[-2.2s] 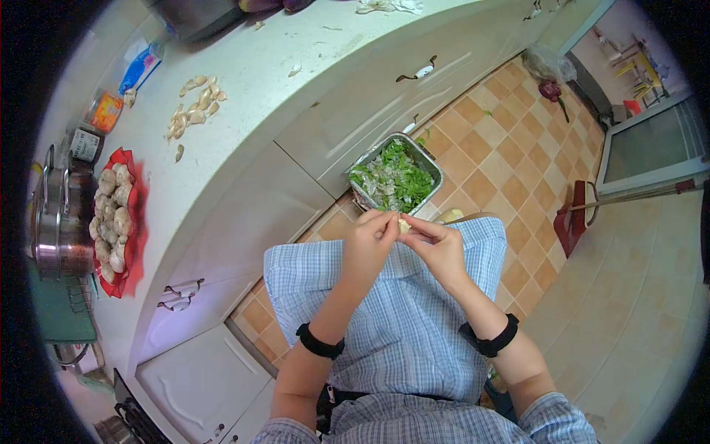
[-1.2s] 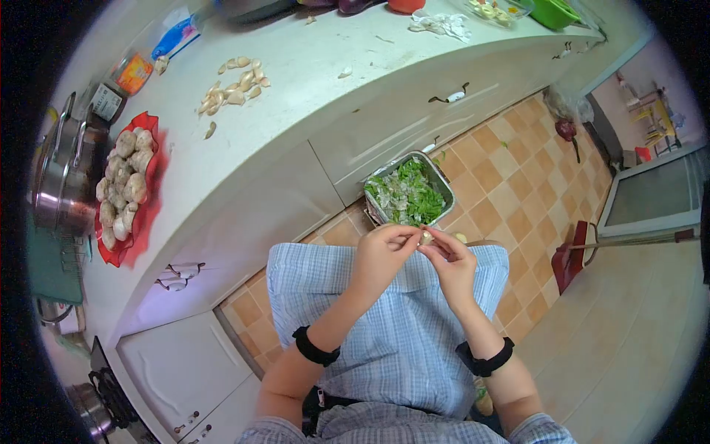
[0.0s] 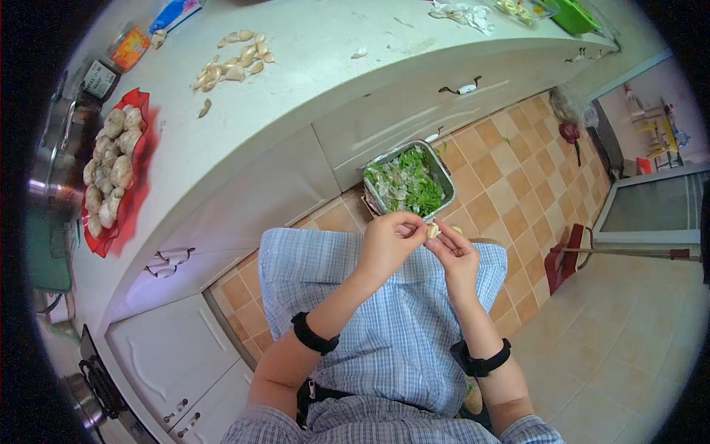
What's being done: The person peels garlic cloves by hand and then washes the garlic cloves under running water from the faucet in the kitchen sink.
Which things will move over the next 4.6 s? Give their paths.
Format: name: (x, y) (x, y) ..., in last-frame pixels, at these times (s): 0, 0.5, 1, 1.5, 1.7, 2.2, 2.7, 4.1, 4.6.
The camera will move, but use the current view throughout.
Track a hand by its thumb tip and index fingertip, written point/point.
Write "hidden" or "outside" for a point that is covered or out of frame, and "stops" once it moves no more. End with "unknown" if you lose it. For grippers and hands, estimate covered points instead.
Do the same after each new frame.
garlic clove: (433, 231) (436, 211) (426, 190) stops
left hand: (423, 230)/(422, 226) (408, 207)/(407, 204) (416, 184)/(416, 181) (421, 195)/(422, 185) (420, 202)/(422, 190) (422, 201)/(425, 191) (425, 202)/(430, 184) (423, 197)/(422, 186) (416, 198)/(418, 187)
right hand: (430, 242)/(435, 222) (446, 217)/(438, 203) (435, 197)/(433, 186) (439, 200)/(437, 193) (439, 205)/(437, 199) (443, 198)/(436, 191) (435, 202)/(437, 189) (437, 195)/(436, 189) (441, 200)/(443, 179)

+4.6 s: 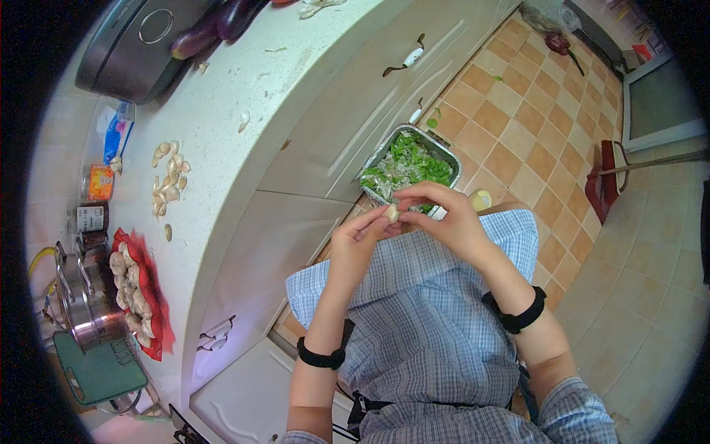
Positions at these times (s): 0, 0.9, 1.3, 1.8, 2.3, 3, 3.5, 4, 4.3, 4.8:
garlic clove: (392, 213) (398, 231) (395, 221) (392, 217) (386, 214) (382, 211) (394, 203) (400, 182) hidden hidden
left hand: (385, 220)/(388, 205) (390, 235)/(401, 223) (387, 228)/(395, 216) (384, 222)/(390, 205) (384, 225)/(384, 203) (371, 221)/(367, 195) (365, 215)/(366, 208) (391, 186)/(393, 180) (421, 148)/(410, 133) unknown
right hand: (408, 217)/(401, 193) (412, 229)/(411, 215) (407, 226)/(405, 212) (407, 220)/(401, 205) (406, 221)/(404, 209) (395, 218)/(387, 204) (406, 206)/(396, 197) (405, 165)/(403, 192) (426, 125)/(412, 142) unknown

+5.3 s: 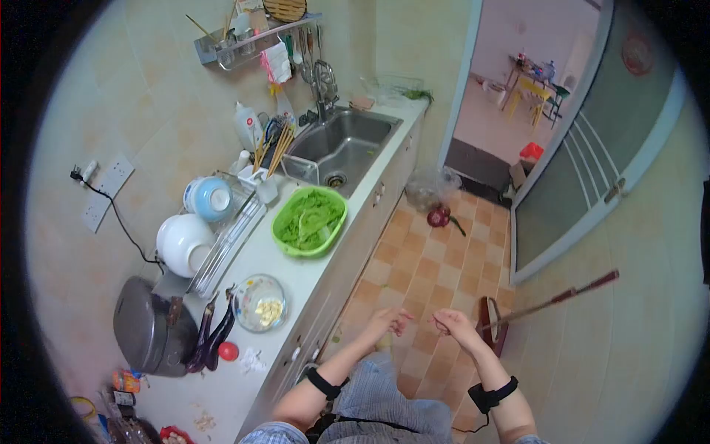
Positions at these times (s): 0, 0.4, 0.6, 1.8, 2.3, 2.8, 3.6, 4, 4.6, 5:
left hand: (400, 308)/(410, 321) (409, 199)/(418, 208) (403, 169)/(410, 178) (327, 131)/(328, 132) (334, 124)/(337, 125) (337, 116)/(342, 117) (333, 120)/(336, 121) (335, 110)/(334, 112) (337, 106)/(341, 108) (336, 112)/(334, 118)
right hand: (437, 313)/(431, 322) (413, 209)/(410, 207) (403, 174)/(402, 165) (337, 96)/(343, 104) (331, 102)/(336, 108) (329, 108)/(334, 113) (335, 111)/(338, 116) stops

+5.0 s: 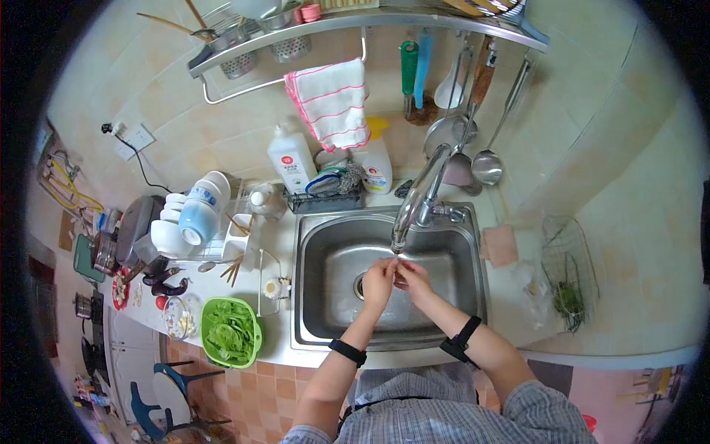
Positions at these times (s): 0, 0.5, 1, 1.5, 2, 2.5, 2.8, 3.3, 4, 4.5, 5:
left hand: (396, 262)/(392, 262) (394, 264)/(391, 270) (375, 274)/(380, 271) (399, 260)/(399, 264) (408, 252)/(408, 254) (408, 259)/(408, 250) (404, 247)/(407, 253) (390, 259)/(389, 257) (394, 265)/(395, 266) (392, 261)/(392, 259) (399, 262)/(394, 259)
right hand: (398, 263)/(396, 263) (395, 270)/(388, 273) (391, 263)/(389, 263) (415, 262)/(411, 262) (457, 233)/(456, 226) (453, 224)/(453, 216) (441, 224)/(436, 224) (397, 255)/(397, 267) (398, 262)/(395, 273) (396, 260)/(392, 272) (403, 260)/(399, 270)

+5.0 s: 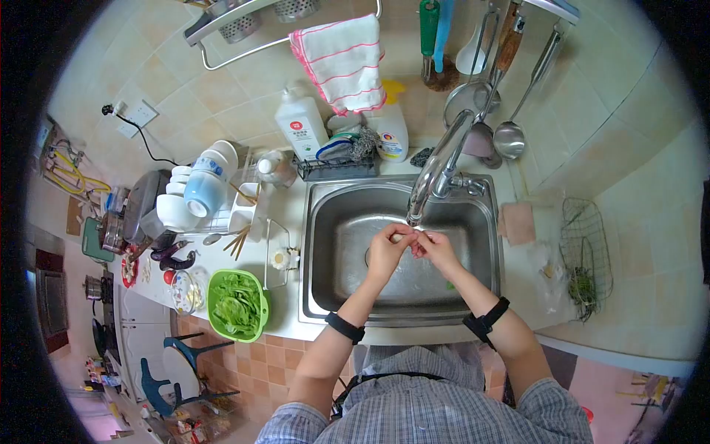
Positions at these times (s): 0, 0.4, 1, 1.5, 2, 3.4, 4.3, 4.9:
garlic clove: hidden hidden hidden hidden hidden (420, 235) (389, 247) (369, 258)
left hand: (414, 235)/(409, 231) (412, 238)/(405, 236) (403, 233)/(408, 238) (411, 226)/(417, 227) (422, 222)/(430, 227) (416, 231)/(423, 225) (389, 253)/(388, 242) (360, 259)/(361, 251)
right hand: (418, 233)/(413, 244) (416, 235)/(411, 241) (413, 236)/(406, 246) (433, 224)/(423, 231) (440, 220)/(432, 219) (477, 203)/(486, 193) (393, 249)/(391, 234) (370, 265)/(368, 249)

